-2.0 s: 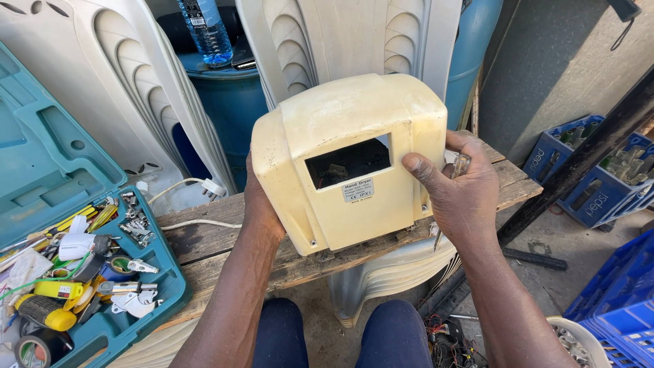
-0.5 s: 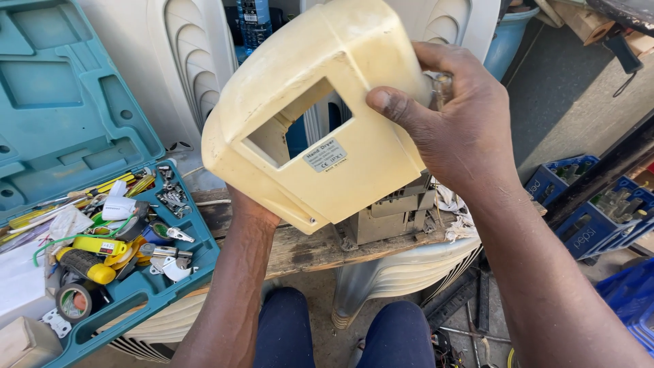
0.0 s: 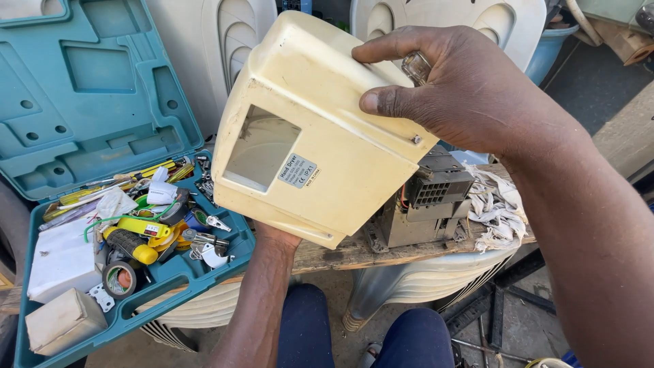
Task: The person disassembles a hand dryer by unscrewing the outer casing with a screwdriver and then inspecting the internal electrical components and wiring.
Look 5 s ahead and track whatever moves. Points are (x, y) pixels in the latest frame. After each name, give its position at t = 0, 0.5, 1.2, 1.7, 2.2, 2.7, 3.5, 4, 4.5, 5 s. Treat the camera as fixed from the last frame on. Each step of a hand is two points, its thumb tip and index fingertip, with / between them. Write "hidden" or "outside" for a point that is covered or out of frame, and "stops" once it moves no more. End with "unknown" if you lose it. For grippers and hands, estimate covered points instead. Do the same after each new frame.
cream hand dryer casing: (322, 128) (318, 136) (325, 137) (295, 147) (302, 161) (313, 179) (290, 200) (286, 175) (303, 178) (306, 175)
clear-handled screwdriver: (417, 70) (440, 92) (435, 207) (393, 155) (378, 134) (362, 116) (309, 148) (385, 230) (363, 232) (361, 227)
left hand: (281, 206)/(296, 198) (299, 217)/(312, 208) (251, 226)/(261, 213) (296, 201)/(303, 187) (299, 216)/(302, 202) (324, 242)/(333, 240) (293, 270)/(301, 262) (302, 275)/(303, 291) (311, 289)/(313, 298) (289, 286)/(284, 304)
right hand: (367, 101)/(365, 52) (378, 116)/(398, 74) (390, 146)/(400, 157) (343, 128)/(354, 124) (336, 131)/(337, 130) (327, 123)/(333, 122) (285, 163)/(308, 161) (264, 218)/(273, 194) (259, 205)/(264, 184) (258, 199)/(264, 174)

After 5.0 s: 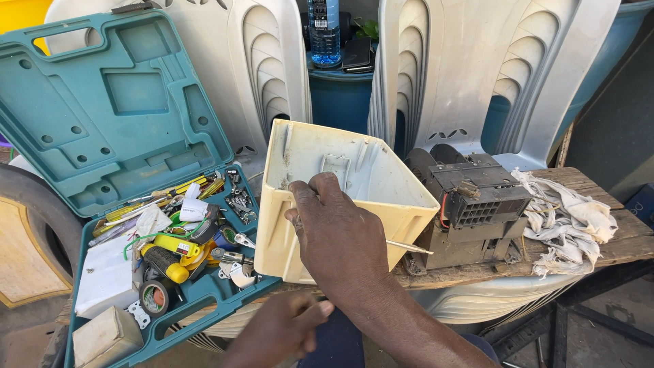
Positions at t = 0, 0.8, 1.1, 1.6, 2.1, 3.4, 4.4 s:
cream hand dryer casing: (342, 189) (349, 209) (331, 221) (323, 219) (319, 221) (326, 219) (316, 178)
clear-handled screwdriver: (404, 245) (331, 305) (346, 299) (370, 278) (352, 266) (422, 328) (386, 312)
open teal toolbox with tools: (138, 189) (138, 189) (138, 189) (155, 200) (152, 199) (147, 196) (147, 196)
left hand: (326, 303)/(321, 322) (296, 299)/(268, 240) (250, 318)/(241, 290) (247, 315)/(232, 294) (220, 324)/(204, 305) (246, 170)/(251, 175) (233, 144)/(219, 107)
right hand: (293, 215)/(298, 189) (314, 284)/(318, 253) (323, 280)/(329, 248) (340, 265)/(348, 233) (325, 258)/(331, 222) (384, 267)/(386, 248) (384, 237)/(383, 216)

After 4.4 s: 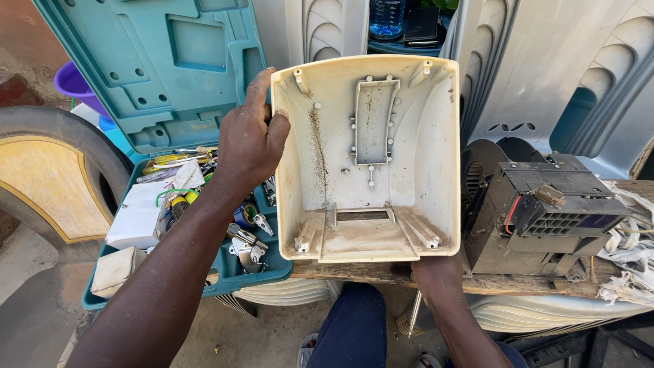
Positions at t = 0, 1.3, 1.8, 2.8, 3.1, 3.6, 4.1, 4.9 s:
cream hand dryer casing: (366, 158) (377, 200) (369, 186) (372, 197) stops
clear-handled screwdriver: (416, 307) (448, 310) (433, 304) (496, 341) (520, 337) (572, 311) (564, 299) (590, 305)
small dark spacer pieces: hidden hidden hidden hidden hidden (556, 282) (549, 281) (574, 282)
left hand: (282, 112)/(271, 70) (283, 162)/(265, 121) (285, 155)/(269, 121) (283, 196)/(248, 159) (299, 236)/(285, 212) (408, 339)/(416, 332) (404, 321)/(411, 313) (538, 189)/(561, 185)
right hand: (425, 230)/(426, 207) (431, 282)/(450, 249) (417, 248)/(440, 232) (468, 331)/(471, 341) (493, 325)/(493, 334) (541, 288)/(562, 287) (538, 277)/(554, 282) (568, 286)/(579, 278)

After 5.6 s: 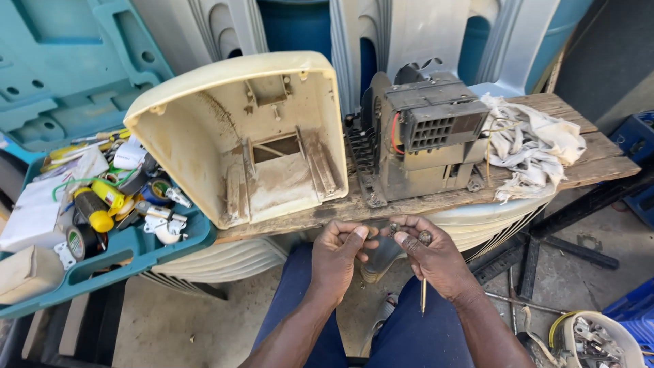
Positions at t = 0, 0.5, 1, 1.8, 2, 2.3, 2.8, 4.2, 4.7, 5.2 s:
clear-handled screwdriver: (424, 268) (420, 269) (418, 266) (406, 247) (403, 246) (404, 246) (408, 246) (397, 247) (406, 239) (414, 225)
left hand: (361, 234)/(363, 229) (367, 235)/(368, 219) (371, 235)/(373, 228) (371, 232)/(375, 233) (366, 228)/(367, 238) (368, 233)/(371, 221) (372, 205)/(369, 192) (365, 189)/(363, 182) (365, 188)/(365, 179) (364, 191)/(367, 178)
right hand: (399, 235)/(390, 221) (395, 240)/(394, 217) (386, 244)/(385, 226) (390, 233)/(380, 234) (388, 231)/(385, 228) (383, 229)/(381, 221) (377, 245)/(387, 234) (372, 246)/(376, 238) (385, 231)/(385, 218) (393, 211)/(394, 201)

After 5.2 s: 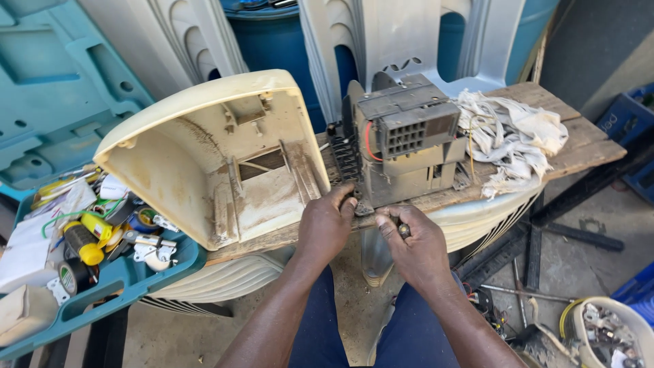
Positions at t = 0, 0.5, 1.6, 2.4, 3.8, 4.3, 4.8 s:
clear-handled screwdriver: (404, 231) (436, 251) (451, 263) (443, 273) (421, 285) (425, 281) (429, 254)
small dark spacer pieces: hidden hidden (427, 215) (437, 210) (382, 238) (378, 247) (378, 254)
left hand: (352, 200)/(354, 186) (346, 199)/(352, 189) (353, 213)/(365, 204) (346, 205)/(356, 201) (369, 233)/(389, 230) (372, 221)/(378, 240) (375, 229)/(387, 239)
right hand: (381, 218)/(383, 207) (358, 199)/(358, 191) (434, 221)/(430, 211) (442, 219)/(434, 208) (407, 230)/(405, 227) (402, 232)/(394, 238) (396, 231)/(395, 234)

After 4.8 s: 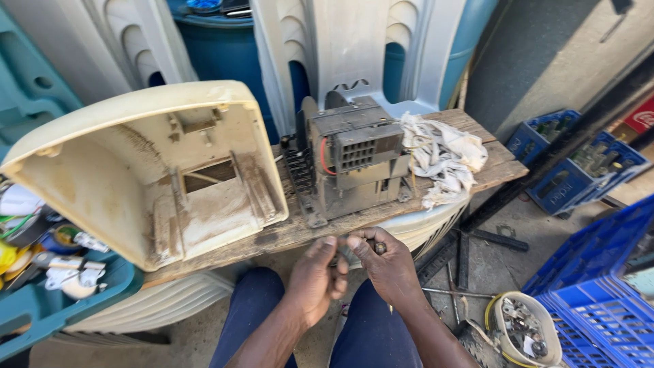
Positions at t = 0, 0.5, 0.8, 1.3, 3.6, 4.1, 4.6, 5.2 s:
cream hand dryer casing: (158, 172) (158, 172) (158, 172) (158, 172) (484, 28) (563, 145) (623, 233) (543, 337)
clear-handled screwdriver: (382, 261) (370, 272) (371, 256) (406, 220) hidden hidden hidden outside
small dark spacer pieces: (334, 264) (339, 265) (330, 246) (311, 265) (248, 275) (245, 265) (390, 292) (471, 308)
left hand: (332, 238)/(343, 248) (330, 235)/(341, 250) (315, 218)/(327, 233) (310, 232)/(306, 254) (244, 237)/(256, 257) (245, 224)/(249, 257) (403, 252)/(395, 286) (483, 274)/(474, 303)
right hand: (351, 240)/(351, 243) (340, 245)/(340, 251) (348, 248)/(341, 240) (376, 210)/(377, 209) outside unknown

